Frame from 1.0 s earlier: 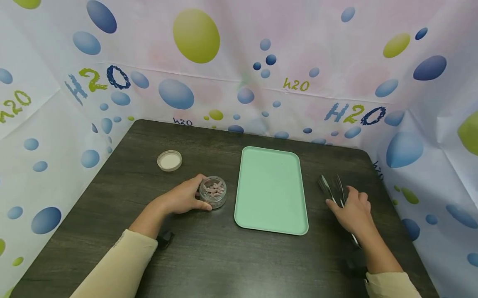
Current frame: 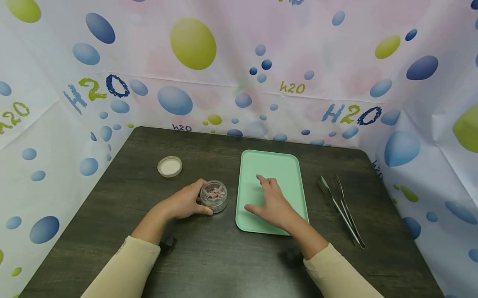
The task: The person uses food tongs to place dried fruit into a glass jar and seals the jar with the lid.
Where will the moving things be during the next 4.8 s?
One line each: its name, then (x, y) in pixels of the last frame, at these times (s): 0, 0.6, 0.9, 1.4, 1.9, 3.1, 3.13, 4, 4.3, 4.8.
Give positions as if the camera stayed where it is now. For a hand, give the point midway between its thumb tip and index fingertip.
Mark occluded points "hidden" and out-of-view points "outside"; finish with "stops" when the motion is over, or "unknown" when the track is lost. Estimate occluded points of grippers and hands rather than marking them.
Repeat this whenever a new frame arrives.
round cream jar lid: (170, 166) (170, 166) (170, 166) (170, 166) (170, 166) (172, 167) (172, 167) (170, 168) (169, 171) (176, 175)
left hand: (211, 200) (211, 201) (211, 201) (212, 201) (199, 194) (168, 167) (168, 167) (166, 169) (165, 171) (174, 176)
right hand: (251, 191) (220, 195) (214, 197) (214, 197) (214, 198) (215, 198) (215, 198) (215, 197) (215, 197) (219, 192)

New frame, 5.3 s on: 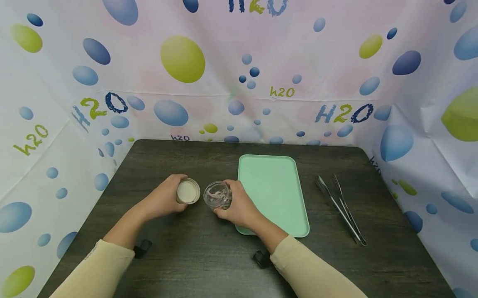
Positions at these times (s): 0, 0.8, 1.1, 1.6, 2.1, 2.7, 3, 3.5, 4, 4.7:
glass jar with dried fruit: (218, 196) (224, 199) (224, 200) (226, 203) (227, 205) (228, 207) (228, 206) (227, 208) stops
round cream jar lid: (188, 191) (207, 195) (213, 196) (217, 199) (218, 202) (219, 203) (219, 202) (218, 203) (219, 204) (220, 208)
left hand: (186, 191) (205, 194) (212, 194) (217, 196) (219, 200) (220, 203) (220, 188) (217, 204) (218, 205) (219, 211)
right hand: (218, 196) (223, 199) (222, 201) (222, 203) (222, 204) (223, 205) (222, 206) (221, 207) stops

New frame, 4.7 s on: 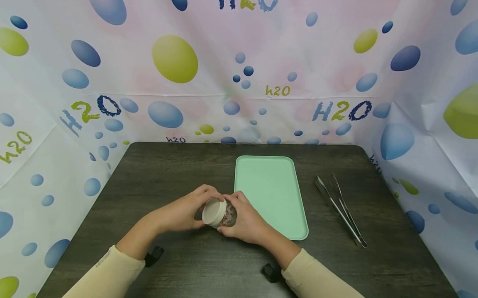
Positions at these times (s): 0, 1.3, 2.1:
glass jar with dried fruit: (225, 214) (217, 203) (211, 195)
round cream jar lid: (214, 211) (213, 199) (210, 190)
left hand: (214, 214) (212, 204) (207, 195)
right hand: (218, 213) (215, 202) (213, 197)

